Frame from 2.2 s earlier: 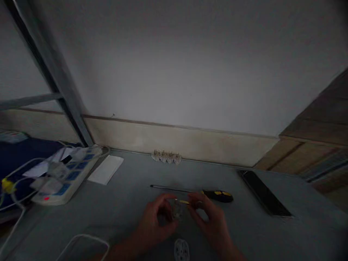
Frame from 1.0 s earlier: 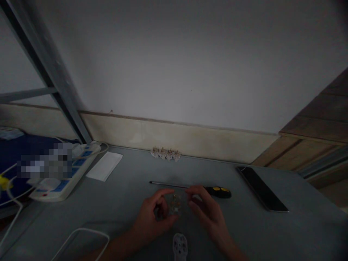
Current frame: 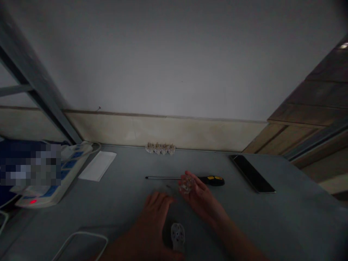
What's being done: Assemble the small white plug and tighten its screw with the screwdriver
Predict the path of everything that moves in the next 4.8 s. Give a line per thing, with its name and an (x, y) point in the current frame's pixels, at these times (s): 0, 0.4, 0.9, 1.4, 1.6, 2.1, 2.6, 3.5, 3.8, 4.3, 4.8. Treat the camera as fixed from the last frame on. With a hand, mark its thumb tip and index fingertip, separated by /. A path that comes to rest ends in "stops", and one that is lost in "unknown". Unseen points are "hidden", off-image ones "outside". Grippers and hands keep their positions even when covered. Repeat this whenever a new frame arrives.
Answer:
clear plug base with prongs: (182, 195) (184, 187) (177, 199) (176, 202) (177, 203) (174, 200) (175, 203) (176, 202) (171, 200) (175, 204) (171, 205)
white plug cover: (178, 236) (177, 222) (168, 199) (171, 202) (172, 203) (171, 199) (171, 202) (172, 202) (169, 197) (173, 202) (170, 202)
left hand: outside/(178, 204) (173, 243)/(178, 215) (170, 216)/(171, 189) (170, 220)/(173, 191) (172, 222)/(173, 191) (172, 207)/(173, 191) (175, 215)/(170, 197) (177, 216)/(175, 194) (171, 205)/(171, 190) (175, 213)/(174, 199) (172, 200)/(170, 202)

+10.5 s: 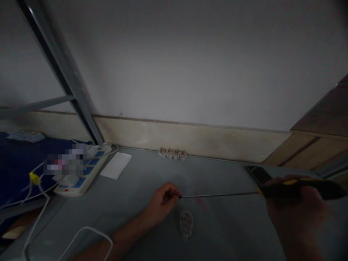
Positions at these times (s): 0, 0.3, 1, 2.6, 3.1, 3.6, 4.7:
clear plug base with prongs: (186, 223) (186, 223) (186, 223) (184, 208) (186, 210) (187, 222) (186, 221)
white plug cover: (186, 225) (186, 225) (186, 225) (184, 211) (186, 212) (187, 224) (186, 224)
black and yellow screwdriver: hidden (240, 167) (220, 171) hidden hidden (214, 180) (214, 182)
small dark screw: (179, 196) (181, 199) (183, 205) (188, 203) (188, 203) hidden hidden
left hand: (181, 197)/(178, 197) (180, 200)/(182, 197) (182, 211)/(186, 203) (188, 230)/(190, 196) (189, 233)/(191, 200) (190, 248)/(191, 212) (194, 253)/(190, 211)

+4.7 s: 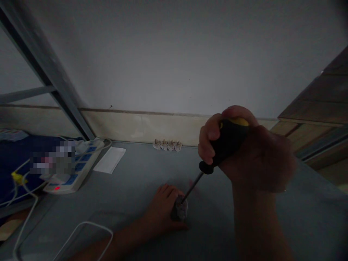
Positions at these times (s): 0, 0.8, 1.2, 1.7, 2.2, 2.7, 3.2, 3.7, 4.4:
black and yellow screwdriver: (206, 167) (211, 181) (211, 180) (210, 174) (214, 177) (214, 180) (211, 184) (216, 176) (220, 170)
left hand: (189, 234)/(185, 198) (184, 223)/(183, 199) (185, 223)/(183, 199) (185, 222)/(183, 199) (185, 223)/(184, 200) (185, 222)/(183, 201) stops
right hand: (272, 124)/(233, 114) (237, 142)/(245, 127) (282, 133)/(238, 117) (268, 127)/(230, 114) (238, 142)/(250, 130) (247, 148)/(257, 132) (281, 150)/(248, 132) (295, 130)/(244, 120) (293, 125)/(244, 113)

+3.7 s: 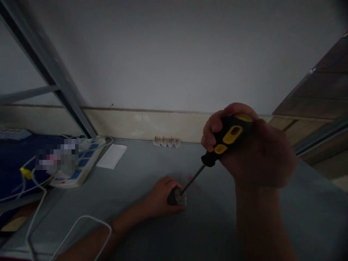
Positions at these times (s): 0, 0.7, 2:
black and yellow screwdriver: (208, 159) (211, 154) (201, 147)
right hand: (269, 118)/(230, 111) (269, 114)/(230, 105) (237, 128)/(221, 112)

